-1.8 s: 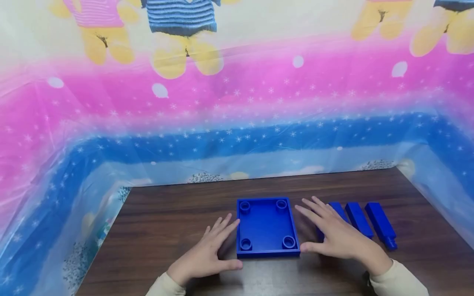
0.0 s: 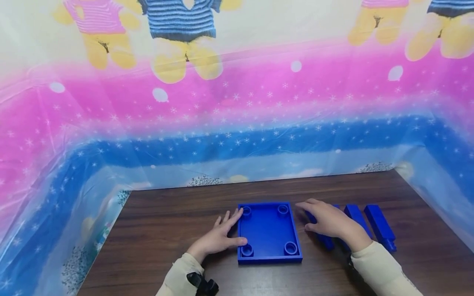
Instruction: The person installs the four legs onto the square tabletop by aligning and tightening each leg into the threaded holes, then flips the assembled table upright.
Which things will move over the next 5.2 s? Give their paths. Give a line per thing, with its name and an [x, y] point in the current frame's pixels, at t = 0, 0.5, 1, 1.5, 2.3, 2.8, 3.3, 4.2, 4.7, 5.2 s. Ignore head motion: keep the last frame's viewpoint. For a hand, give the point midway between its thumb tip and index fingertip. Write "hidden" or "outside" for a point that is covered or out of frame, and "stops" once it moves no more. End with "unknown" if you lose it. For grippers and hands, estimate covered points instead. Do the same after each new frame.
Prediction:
blue table leg: [319, 229] [319, 229] [317, 226] [311, 215] [290, 200] [278, 194] [266, 191] [255, 197] [251, 201] [249, 205]
right hand: [293, 213] [295, 213] [297, 212] [294, 200] [279, 188] [267, 184] [255, 180] [245, 184] [242, 189] [241, 193]

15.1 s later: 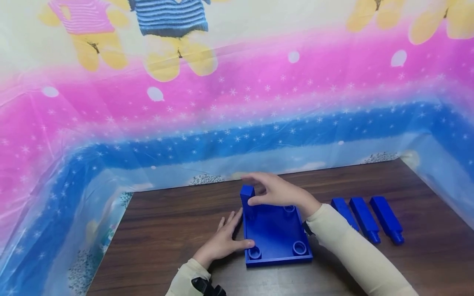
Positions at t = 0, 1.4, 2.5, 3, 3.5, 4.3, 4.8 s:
right hand: [240, 187] [235, 193] [238, 194] stops

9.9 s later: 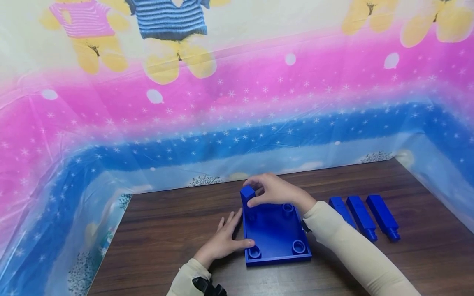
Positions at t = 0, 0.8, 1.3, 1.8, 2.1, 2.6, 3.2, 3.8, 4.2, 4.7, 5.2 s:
right hand: [240, 193] [240, 195] [240, 197] [241, 197] [239, 198] [239, 197] [240, 197] [238, 195] [236, 192] [241, 188] [255, 187]

